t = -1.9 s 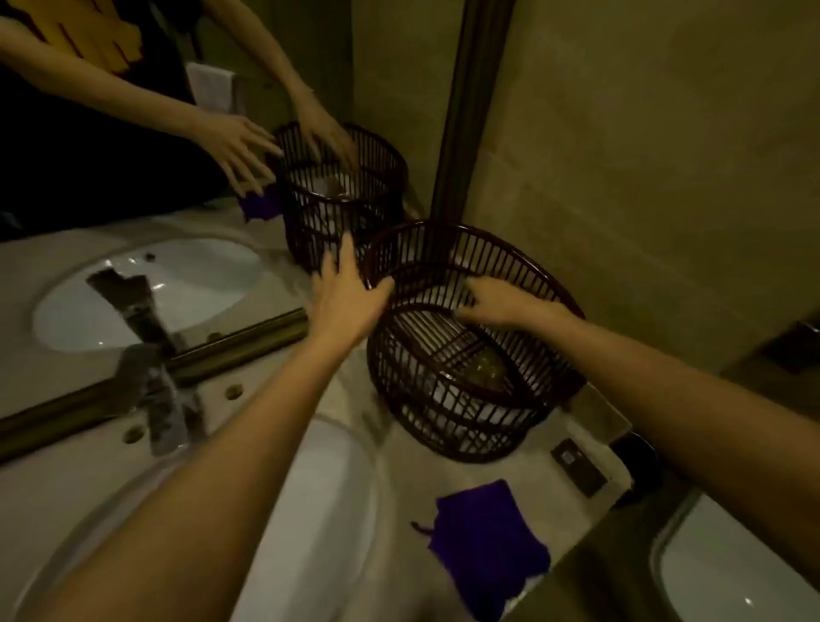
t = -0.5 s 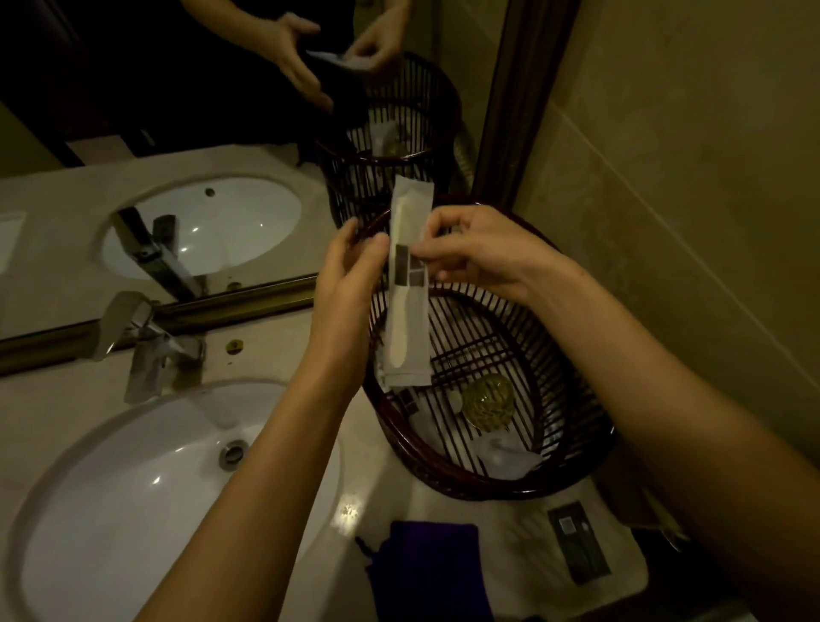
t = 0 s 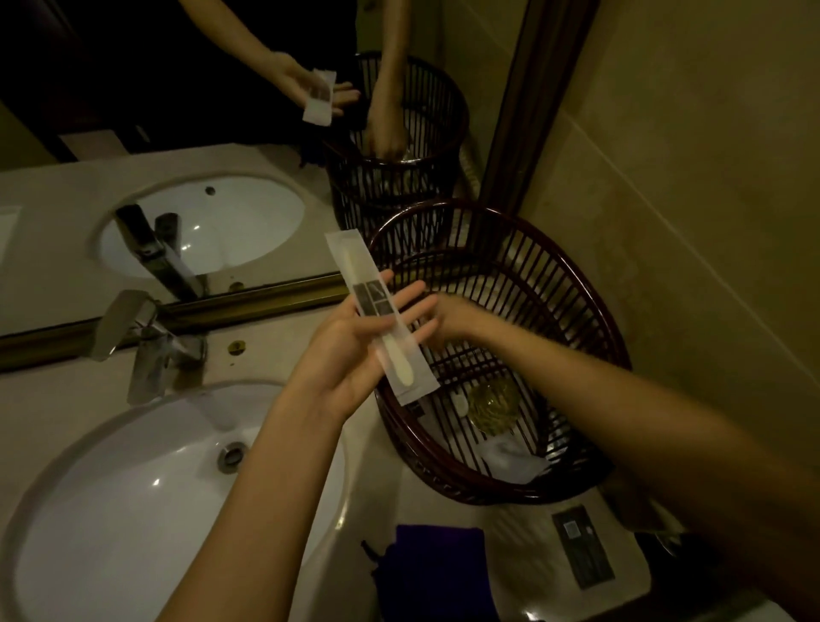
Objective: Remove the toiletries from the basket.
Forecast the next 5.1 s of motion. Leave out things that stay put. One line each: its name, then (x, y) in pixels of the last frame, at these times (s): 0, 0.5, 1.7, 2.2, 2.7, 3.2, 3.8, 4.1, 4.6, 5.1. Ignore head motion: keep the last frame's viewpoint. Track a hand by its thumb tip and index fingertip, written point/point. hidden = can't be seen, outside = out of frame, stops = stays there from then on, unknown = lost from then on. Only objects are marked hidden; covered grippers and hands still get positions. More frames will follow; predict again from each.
long white comb packet: (381, 314) (384, 316) (390, 319) (391, 319) (392, 315) (395, 334) stops
long white toothbrush packet: (423, 408) (428, 372) (377, 343) (374, 338) (381, 340) (389, 350) stops
small white sachet: (511, 459) (511, 459) hidden (486, 405) (460, 280) (375, 316) (378, 315) (382, 320) stops
small round white soap: (460, 404) (460, 404) hidden hidden hidden hidden hidden hidden (388, 284) (374, 318)
left hand: (405, 328)/(395, 273) (371, 278)/(402, 278) (397, 305)/(404, 284) (370, 274)/(405, 281) (354, 265)/(409, 276) (389, 299)/(404, 286) (390, 299)/(399, 284) (385, 282)/(402, 280) (362, 265)/(407, 274) (386, 297)/(401, 287)

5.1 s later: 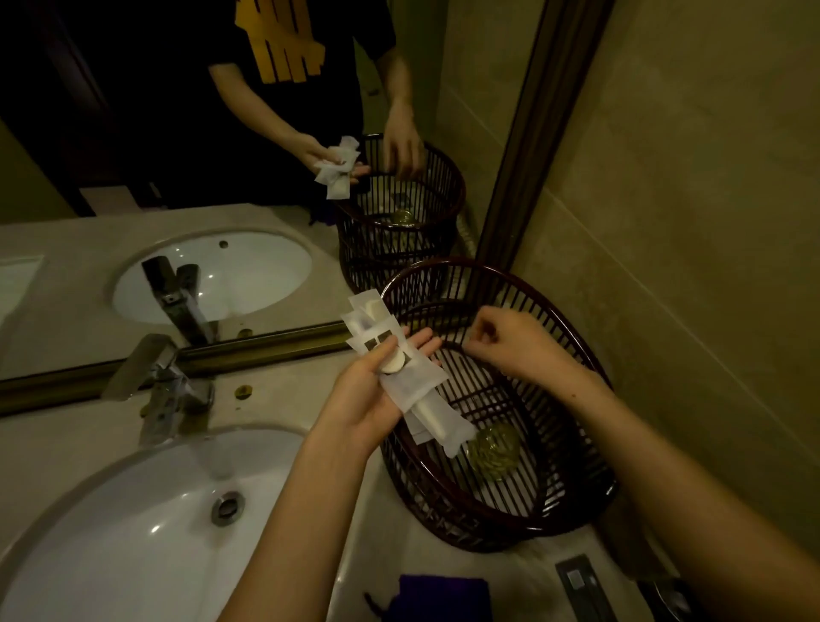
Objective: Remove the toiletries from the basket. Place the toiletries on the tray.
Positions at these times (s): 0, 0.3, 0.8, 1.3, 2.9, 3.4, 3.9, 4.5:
long white comb packet: (407, 373) (408, 372) (406, 375) (360, 394) outside outside outside outside
long white toothbrush packet: (404, 385) (403, 384) (402, 385) (355, 404) outside outside outside outside
small white sachet: (398, 365) (398, 362) (397, 364) (352, 395) outside outside outside outside
small round white soap: (391, 360) (391, 360) (393, 363) (345, 387) outside outside outside outside
yellow glass cup: (493, 450) (494, 450) (475, 417) (431, 322) outside outside outside outside
left hand: (400, 341)/(412, 334) (403, 347)/(412, 334) (410, 350)/(409, 331) (353, 357)/(363, 344) outside unknown
right hand: (462, 343)/(472, 339) (472, 450)/(488, 426) (466, 424)/(472, 382) (421, 325)/(433, 282) outside outside outside outside

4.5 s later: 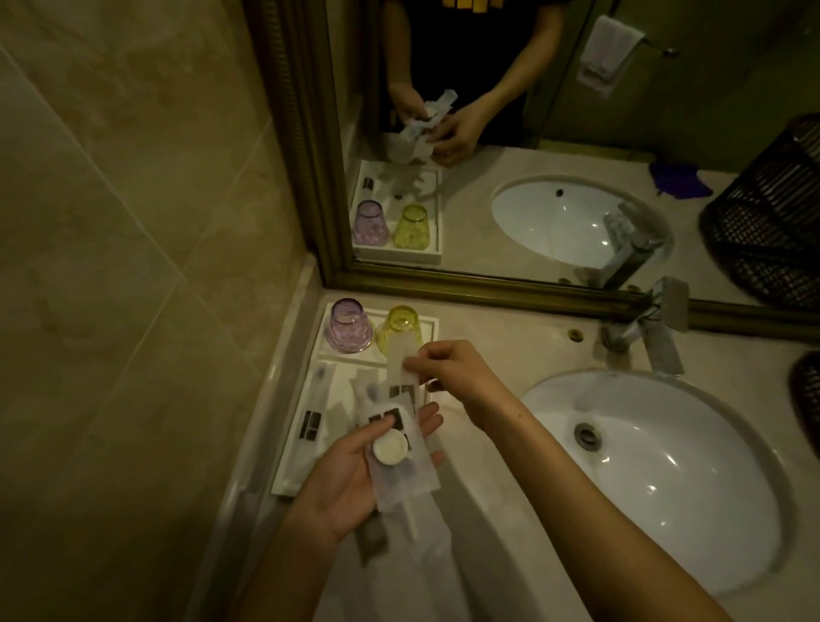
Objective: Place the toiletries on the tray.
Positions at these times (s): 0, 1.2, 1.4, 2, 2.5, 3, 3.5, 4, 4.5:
long white comb packet: (404, 404) (339, 450) stops
long white toothbrush packet: (393, 464) (370, 487) (369, 498) (348, 490) (356, 485) (359, 477) (371, 480) (337, 456) (355, 439)
small white sachet: (398, 451) (366, 477) (387, 460) (400, 471) (403, 407) (400, 397) stops
small round white soap: (391, 446) (362, 477) (365, 481) (338, 473) (348, 468) (353, 459) (382, 456) (393, 477) hidden
left hand: (400, 421)/(428, 413) (374, 463)/(390, 433) (380, 467)/(393, 443) (350, 455)/(361, 429) (361, 455)/(372, 428) (365, 443)/(374, 422) (357, 432)/(382, 425) (328, 415)/(352, 406) (350, 390)/(378, 385)
right hand: (408, 363)/(408, 374) (380, 461)/(388, 476) (403, 445)/(404, 458) (412, 457)/(415, 469) (421, 405)/(419, 416) (403, 391)/(412, 406) (371, 467)/(389, 447) (390, 480)/(404, 451) (366, 432)/(366, 441)

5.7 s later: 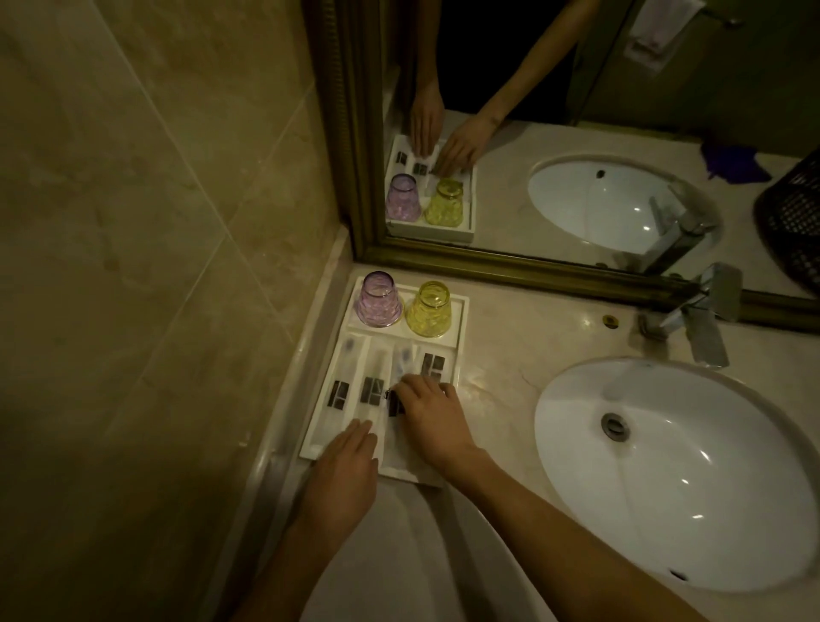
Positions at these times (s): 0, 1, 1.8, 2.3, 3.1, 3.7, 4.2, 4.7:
left hand: (380, 461)/(376, 431) (400, 485)/(395, 446) (402, 461)/(398, 425) (397, 476)/(393, 438) (398, 495)/(398, 442) (398, 491)/(388, 439) (398, 496)/(383, 440) (393, 499)/(383, 444)
right hand: (409, 406)/(399, 387) (436, 376)/(429, 356) (424, 417)/(412, 392) (416, 421)/(400, 394) (428, 317)/(435, 277) (433, 326)/(442, 288) (422, 480)/(411, 451) (435, 493)/(426, 455)

